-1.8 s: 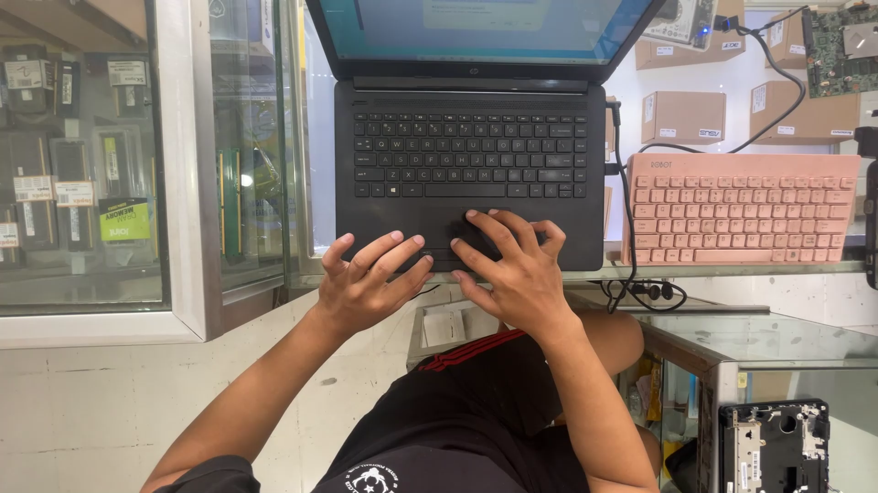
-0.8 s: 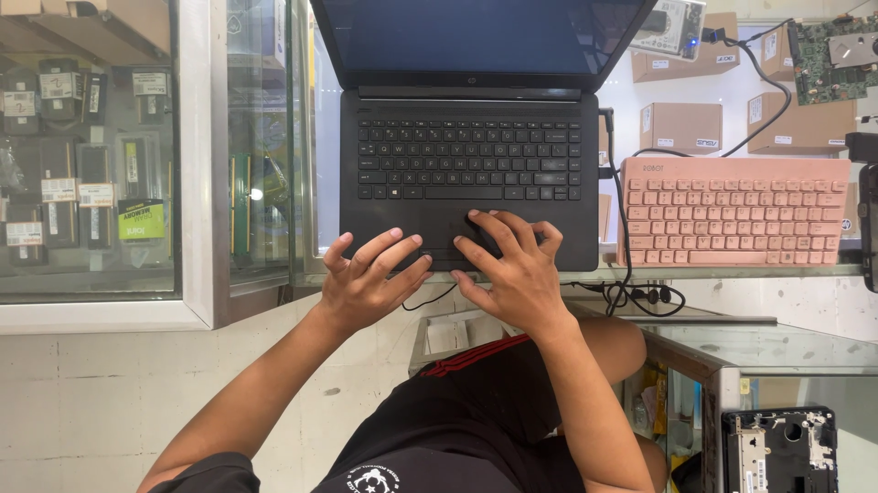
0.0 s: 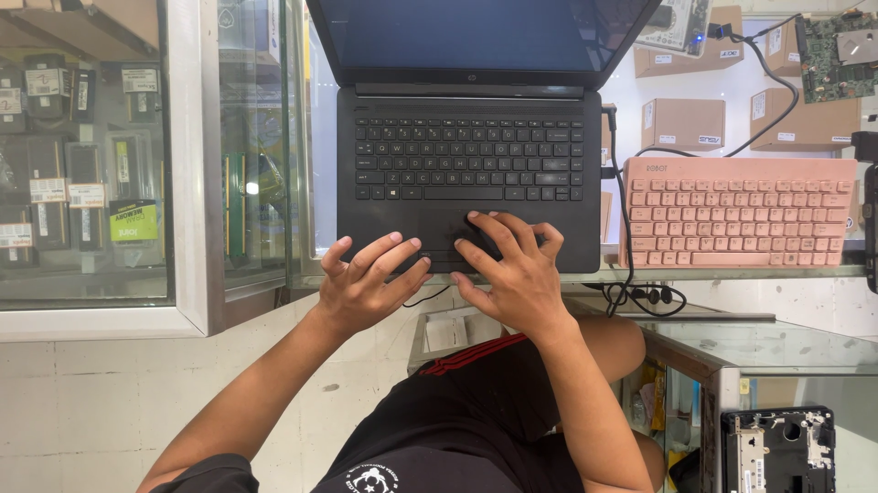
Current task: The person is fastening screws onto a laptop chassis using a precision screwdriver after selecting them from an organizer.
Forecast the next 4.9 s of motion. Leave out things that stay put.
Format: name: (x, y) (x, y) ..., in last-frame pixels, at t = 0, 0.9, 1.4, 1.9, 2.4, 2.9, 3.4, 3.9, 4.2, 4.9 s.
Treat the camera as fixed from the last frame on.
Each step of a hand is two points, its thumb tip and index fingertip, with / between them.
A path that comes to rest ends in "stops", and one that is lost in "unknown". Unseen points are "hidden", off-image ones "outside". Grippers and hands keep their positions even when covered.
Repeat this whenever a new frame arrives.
left hand: (423, 270)/(429, 265) (424, 269)/(428, 264) (423, 269)/(428, 265) (423, 271)/(428, 265) (422, 271)/(424, 264) (420, 272)/(424, 261) (435, 289)/(415, 261) (416, 276)/(393, 245) (421, 279)/(405, 249) outside
right hand: (455, 269)/(458, 245) (453, 269)/(461, 237) (452, 270)/(460, 234) (454, 270)/(461, 243) (453, 269)/(460, 233) (455, 270)/(469, 242) (504, 337)/(519, 303) (544, 391)/(569, 367) (574, 392)/(599, 374) (601, 421)/(604, 400)

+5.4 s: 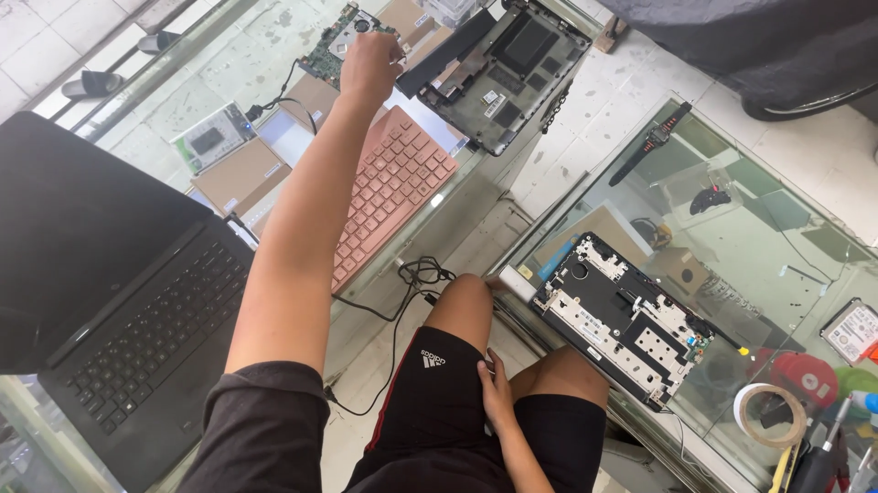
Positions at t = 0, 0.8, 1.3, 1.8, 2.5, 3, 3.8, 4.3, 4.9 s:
small power jack cable with yellow connector: (399, 60) (432, 200) (534, 385) (529, 427) (207, 427) (195, 431) (200, 428) stops
left hand: (398, 69)/(397, 60) (427, 221)/(431, 208) (514, 389)/(515, 383) (501, 427)/(510, 430) (203, 445)/(222, 431) (194, 451)/(191, 446) (194, 451)/(195, 451) stops
right hand: (483, 361)/(488, 347) (500, 339)/(502, 316) (524, 396)/(550, 354) (516, 431)/(527, 402) (282, 412)/(281, 385) (195, 417)/(194, 384) (199, 411)/(184, 392) (200, 412)/(179, 388) (201, 413)/(189, 388)

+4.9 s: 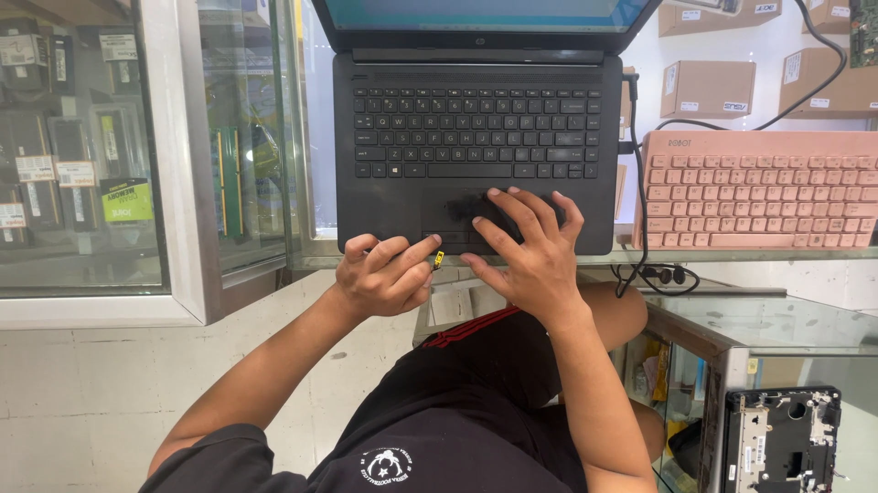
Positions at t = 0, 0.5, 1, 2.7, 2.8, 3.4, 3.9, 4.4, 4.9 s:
small power jack cable with yellow connector: (438, 260) (440, 261) (440, 262) (430, 240) (461, 219) (636, 33) hidden hidden hidden
left hand: (424, 276)/(419, 271) (426, 277)/(420, 272) (427, 276)/(420, 271) (436, 268)/(434, 266) (470, 247)/(472, 252) (652, 47)/(649, 46) (711, 332)/(712, 312) (629, 398)/(654, 375) outside
right hand: (461, 252)/(473, 222) (461, 250)/(467, 218) (463, 251)/(478, 222) (613, 484)/(601, 469) (598, 460)/(590, 449) (567, 440)/(561, 438) (590, 470)/(588, 462) outside/(609, 492) outside

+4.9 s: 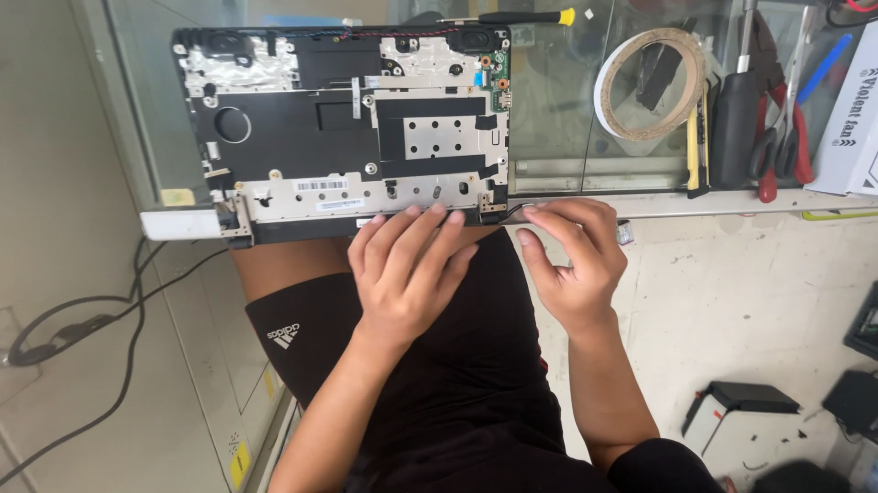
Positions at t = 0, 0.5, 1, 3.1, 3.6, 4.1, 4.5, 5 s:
clear plastic compartment organizer box: hidden hidden hidden hidden hidden hidden (389, 438) (439, 378)
left hand: (469, 242)/(460, 219) (482, 218)/(483, 194) (484, 236)/(478, 204) (228, 255)/(184, 232) (233, 259)/(187, 238) (239, 290)/(196, 266) (240, 458)/(294, 356) (387, 380)/(364, 344)
right hand: (522, 228)/(527, 214) (509, 212)/(512, 193) (517, 219)/(522, 193) unknown

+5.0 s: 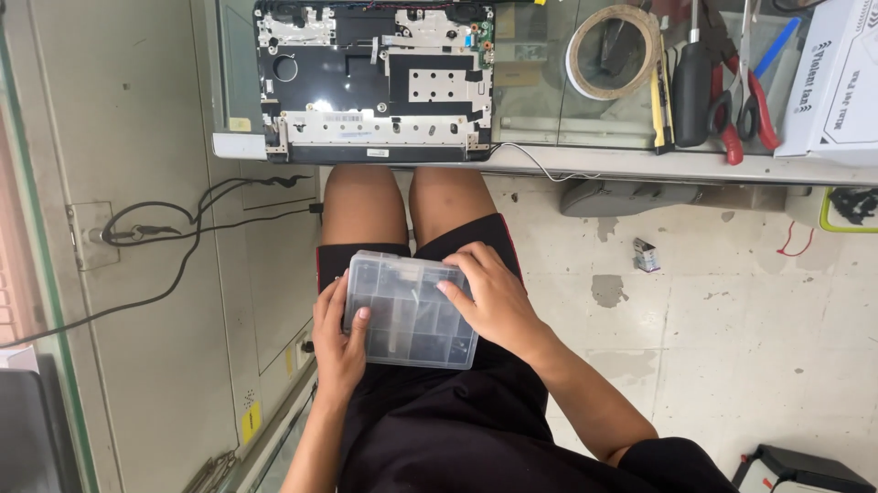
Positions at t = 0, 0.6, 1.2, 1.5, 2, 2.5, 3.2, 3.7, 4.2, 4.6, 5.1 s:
clear plastic compartment organizer box: (410, 311) (413, 316) (394, 355) (399, 362) (413, 340) (406, 289) (416, 280) (411, 295) (404, 298) (416, 302) (416, 302)
left hand: (364, 308)/(347, 273) (365, 321)/(353, 283) (272, 336)/(321, 304) (327, 331)/(322, 296) (336, 320)/(313, 269) (340, 279)/(305, 227) (348, 277)/(304, 222) (321, 277)/(295, 227) (335, 249)/(325, 235) (395, 204)/(395, 203) (391, 200)/(389, 218)
right hand: (444, 285)/(446, 267) (446, 306)/(450, 288) (384, 476)/(376, 458) (405, 407)/(393, 402) (449, 298)/(459, 270) (442, 274)/(459, 234) (453, 266)/(472, 227) (460, 270)/(476, 229) (465, 229)/(459, 227) (441, 197)/(424, 197) (430, 198)/(424, 193)

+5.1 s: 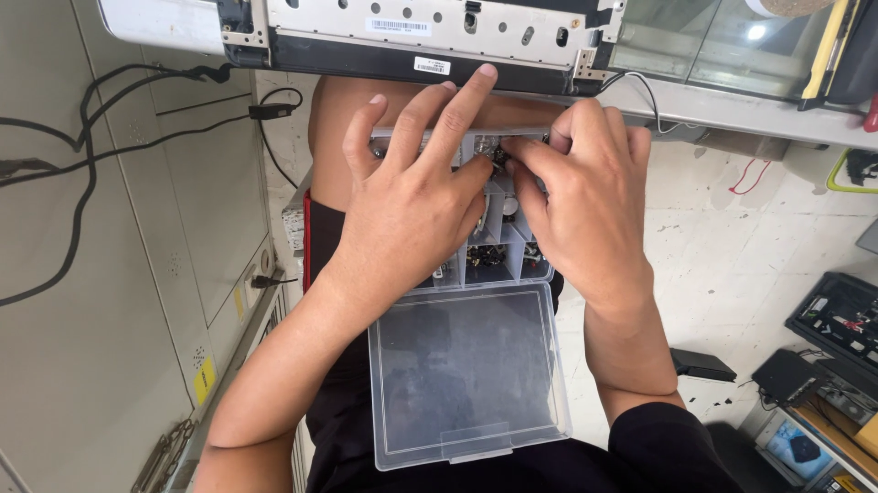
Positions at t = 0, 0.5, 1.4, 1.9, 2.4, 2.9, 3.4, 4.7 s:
tiny metal screw: hidden hidden (526, 235) (544, 232) hidden hidden hidden hidden
left hand: (465, 159)/(463, 188) (463, 159)/(461, 188) (506, 223)/(503, 253) (519, 227)/(526, 241) (513, 152)/(509, 159) (484, 168)/(491, 170) (484, 168)/(475, 177) (493, 181)/(499, 166)
right hand: (515, 157)/(507, 148) (507, 152)/(506, 156) (554, 240)/(536, 222) (544, 235)/(552, 223) (705, 82)/(696, 83) (689, 40)/(705, 37) (538, 157)/(535, 182) (519, 153)/(527, 157)

